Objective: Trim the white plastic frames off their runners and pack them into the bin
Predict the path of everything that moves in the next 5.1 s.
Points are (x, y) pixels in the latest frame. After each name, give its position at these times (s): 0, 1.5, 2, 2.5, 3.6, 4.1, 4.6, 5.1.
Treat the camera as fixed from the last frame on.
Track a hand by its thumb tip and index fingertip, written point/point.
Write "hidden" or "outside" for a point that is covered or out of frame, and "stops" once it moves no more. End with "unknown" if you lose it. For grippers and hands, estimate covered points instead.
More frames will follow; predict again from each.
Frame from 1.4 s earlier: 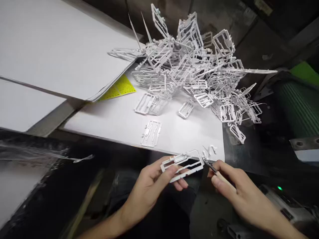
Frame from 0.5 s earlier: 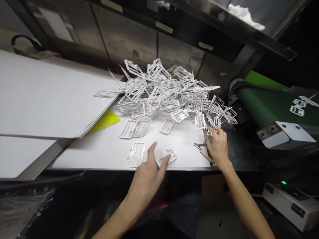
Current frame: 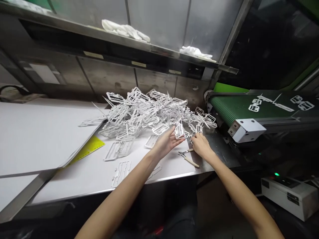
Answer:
white plastic frame: hidden hidden hidden hidden hidden (160, 150) (132, 167) (150, 174)
white plastic frame: hidden hidden hidden hidden hidden (180, 125) (172, 133) (164, 142)
white plastic runner: (192, 139) (194, 131) outside hidden hidden hidden hidden hidden
white plastic runner: hidden hidden hidden hidden hidden (169, 138) (164, 146) (159, 155)
left hand: (176, 127)/(179, 131) (174, 113)/(176, 116) unknown
right hand: (193, 142)/(192, 140) (195, 136)/(190, 134) unknown

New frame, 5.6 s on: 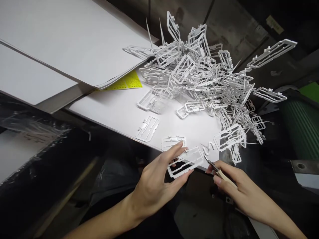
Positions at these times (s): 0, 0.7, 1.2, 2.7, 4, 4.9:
cutting pliers with beige handles: (221, 175) (235, 181) (264, 176) (219, 190) (220, 172) (222, 134)
white plastic frame: (185, 163) (180, 167) (163, 183) (185, 178) (166, 147) (163, 135)
white plastic frame: (232, 137) (217, 137) (223, 180) (238, 156) (208, 144) (208, 134)
white plastic runner: (210, 147) (202, 149) (192, 181) (212, 165) (198, 147) (201, 134)
left hand: (186, 171)/(183, 145) (180, 153)/(194, 160) (171, 165)/(171, 184) (182, 183)/(184, 162) (169, 152)/(172, 139) (173, 148)/(176, 143)
right hand: (213, 174)/(207, 170) (230, 186)/(223, 175) (248, 176)/(242, 175) (213, 190)/(206, 189) (211, 171)/(215, 179) (215, 135)/(216, 134)

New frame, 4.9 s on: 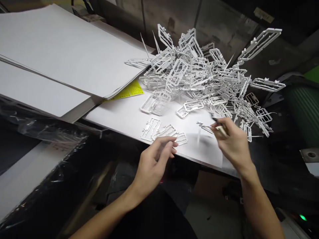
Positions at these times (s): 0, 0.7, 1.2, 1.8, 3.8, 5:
cutting pliers with beige handles: (219, 127) (225, 169) (216, 170) (221, 154) (232, 151) (232, 146)
white plastic frame: (177, 139) (177, 139) (177, 139) (177, 139) hidden (191, 147)
white plastic frame: (164, 133) (164, 133) (164, 133) (164, 133) hidden (186, 141)
white plastic frame: (207, 129) (183, 147) (187, 154) (176, 146) hidden (156, 129)
white plastic runner: (200, 129) (208, 143) (212, 148) (198, 115) hidden hidden
left hand: (172, 143)/(176, 139) (183, 147)/(172, 148) (187, 153)/(177, 153) (179, 147)/(171, 146) unknown
right hand: (214, 129)/(213, 128) (221, 168)/(217, 172) (212, 167)/(210, 177) (213, 153)/(214, 151) (241, 165)/(234, 152) (178, 135)/(178, 133)

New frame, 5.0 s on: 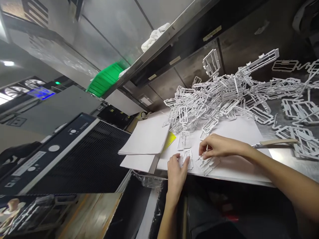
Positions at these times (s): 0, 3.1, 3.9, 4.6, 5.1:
left hand: (186, 157)/(180, 156) (139, 231)/(137, 236) (147, 220)/(146, 223) (159, 199)/(158, 200) (154, 213)/(151, 214)
right hand: (201, 158)/(199, 156) outside outside outside outside

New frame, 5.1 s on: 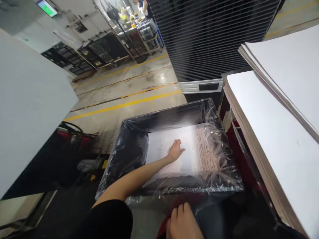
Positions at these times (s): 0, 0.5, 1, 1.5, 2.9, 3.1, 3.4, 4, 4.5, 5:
left hand: (185, 148)/(183, 143) (172, 141)/(169, 139) (189, 136)/(186, 133) (196, 137)/(194, 134) (172, 133)/(170, 133) (177, 132)/(174, 132) (178, 132)/(173, 131) (191, 127)/(185, 126) (180, 136)/(177, 133) unknown
right hand: (165, 229)/(172, 222) (165, 230)/(172, 222) (170, 228)/(174, 220) (176, 224)/(178, 220) (179, 221)/(179, 219) (179, 221)/(180, 218) (180, 221)/(180, 219) (179, 220)/(181, 215) (182, 219)/(182, 215) (182, 219)/(183, 215)

